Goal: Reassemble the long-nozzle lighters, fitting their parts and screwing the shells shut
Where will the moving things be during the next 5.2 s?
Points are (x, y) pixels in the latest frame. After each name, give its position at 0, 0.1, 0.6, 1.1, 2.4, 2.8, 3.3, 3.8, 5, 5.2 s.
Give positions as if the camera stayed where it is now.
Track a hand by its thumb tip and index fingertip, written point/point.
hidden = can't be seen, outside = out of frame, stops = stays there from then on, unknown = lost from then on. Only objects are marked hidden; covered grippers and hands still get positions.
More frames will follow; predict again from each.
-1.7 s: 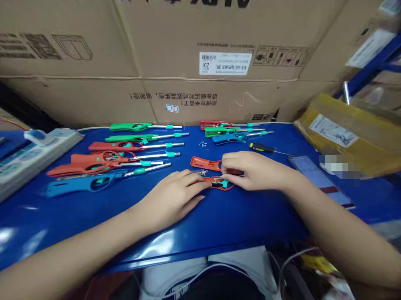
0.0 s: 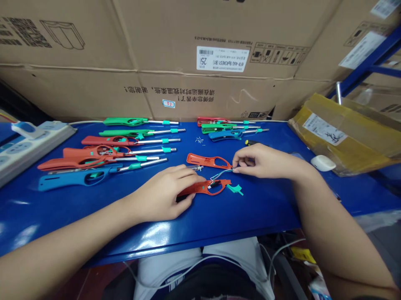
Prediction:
teal plastic trigger: (236, 189) (236, 189) (236, 189) (228, 168) (221, 163) (221, 156) (224, 154) (224, 163) stops
clear gas tank: (194, 168) (194, 168) (194, 168) (189, 168) (186, 165) (189, 164) stops
left hand: (193, 194)/(208, 184) (194, 195)/(208, 185) (199, 193)/(207, 184) (189, 170)/(193, 167) (188, 169)/(190, 166) (192, 173)/(194, 169) (198, 192)/(200, 184) (199, 192)/(197, 185) (196, 187)/(195, 180) (195, 190)/(195, 177)
right hand: (235, 172)/(238, 173) (234, 169)/(236, 169) (237, 180)/(236, 173) (227, 175)/(230, 173) (227, 162)/(221, 162) (227, 157)/(225, 157) (228, 156)/(222, 158) (233, 170)/(232, 170) (231, 175)/(229, 173) (232, 172)/(228, 173)

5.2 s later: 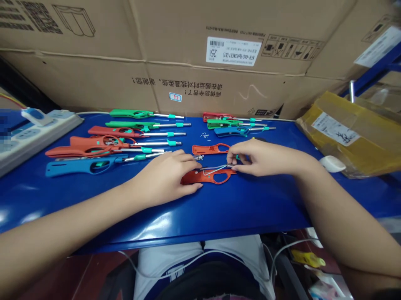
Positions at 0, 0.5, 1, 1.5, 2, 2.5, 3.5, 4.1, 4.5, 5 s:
orange lighter shell half: (207, 176) (207, 176) (208, 172) (211, 172) (204, 163) (208, 161) (206, 158) stops
orange lighter shell half: (212, 149) (212, 149) (212, 149) (218, 150) (217, 165) (213, 180) (206, 175) stops
metal nozzle with wired igniter: (233, 166) (239, 166) (238, 165) (238, 165) (238, 165) (236, 155) (234, 153) (236, 170) stops
left hand: (199, 183)/(199, 170) (198, 181)/(202, 174) (201, 177)/(205, 169) (201, 177)/(206, 169) (198, 170)/(201, 161) (205, 179)/(204, 170) (194, 170)/(199, 171) (198, 186)/(200, 176) (194, 185)/(199, 176) (197, 184)/(202, 173)
right hand: (236, 167)/(233, 167) (247, 169)/(244, 169) (228, 155)/(228, 155) (224, 157)/(227, 154) (232, 168)/(235, 167) (235, 157)/(238, 158) (236, 157)/(237, 156) (239, 171)/(237, 170) (239, 170)/(237, 168) (237, 172)/(236, 172)

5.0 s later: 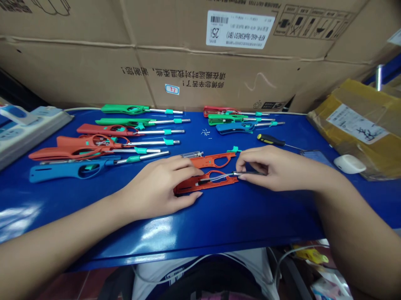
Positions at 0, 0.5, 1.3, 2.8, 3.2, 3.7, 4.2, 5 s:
metal nozzle with wired igniter: (242, 173) (239, 174) (242, 178) (231, 180) (228, 176) (224, 172) (225, 175) (228, 177)
left hand: (197, 192)/(203, 178) (199, 185)/(203, 178) (197, 183)/(201, 181) (197, 182)/(203, 180) (191, 178)/(195, 180) (194, 178)/(198, 179) (195, 180)/(199, 179) (195, 180)/(201, 177)
right hand: (243, 177)/(242, 177) (241, 178)/(236, 180) (241, 183)/(240, 181) (227, 181)/(224, 185) (219, 180)/(220, 181) (220, 174)/(223, 180) (225, 181)/(226, 181) (222, 184)/(224, 183)

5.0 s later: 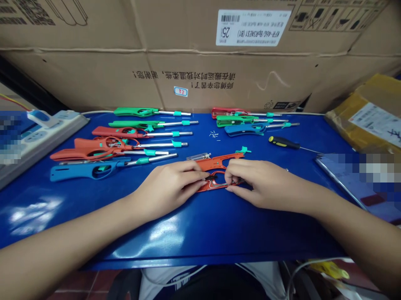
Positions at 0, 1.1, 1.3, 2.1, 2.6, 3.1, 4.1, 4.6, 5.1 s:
left hand: (203, 183)/(209, 180) (205, 184)/(211, 183) (205, 184)/(210, 184) (203, 181)/(209, 180) (203, 181)/(208, 182) (201, 181)/(208, 180) (203, 183)/(207, 180) (203, 187)/(205, 187) (200, 189)/(204, 187)
right hand: (231, 188)/(233, 188) (223, 189)/(218, 186) (221, 190)/(218, 190) (234, 182)/(231, 181) (217, 189)/(212, 190) (234, 180)/(236, 181) (241, 178)/(244, 184) (234, 175)/(229, 177) (229, 174)/(227, 174)

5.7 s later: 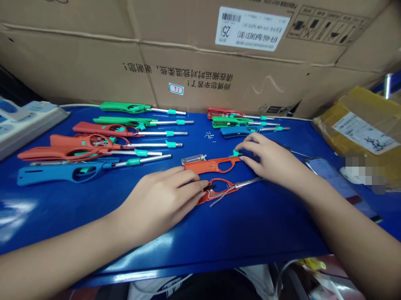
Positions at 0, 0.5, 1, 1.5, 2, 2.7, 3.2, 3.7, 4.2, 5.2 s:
teal plastic trigger: (236, 153) (229, 152) (210, 180) (212, 184) (219, 186) (215, 188) stops
left hand: (200, 193)/(207, 187) (206, 184)/(211, 178) (211, 186)/(207, 188) (213, 190)/(216, 183) (203, 194)/(205, 190) (202, 194)/(203, 195) stops
right hand: (241, 157)/(235, 152) (233, 157)/(236, 162) (225, 183)/(211, 162) (222, 186)/(221, 186) (230, 185)/(230, 190) (230, 187)/(227, 195) (228, 188)/(228, 194) (227, 187)/(229, 191) (228, 188)/(231, 194) (230, 188)/(233, 192)

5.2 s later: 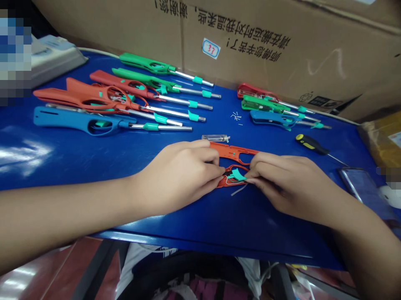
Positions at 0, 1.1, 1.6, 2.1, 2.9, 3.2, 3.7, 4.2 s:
left hand: (223, 177)/(218, 177) (220, 177)/(225, 177) (219, 176)/(227, 177) (218, 174)/(226, 177) (221, 172)/(228, 175) (221, 173)/(228, 174) (225, 182)/(229, 176) (224, 187)/(230, 183)
right hand: (252, 177)/(254, 183) (253, 178)/(253, 181) (251, 177)/(253, 181) (248, 179)/(248, 182) (249, 177)/(247, 179) (249, 178)/(246, 181) (249, 181)/(245, 183) (254, 183)/(249, 187)

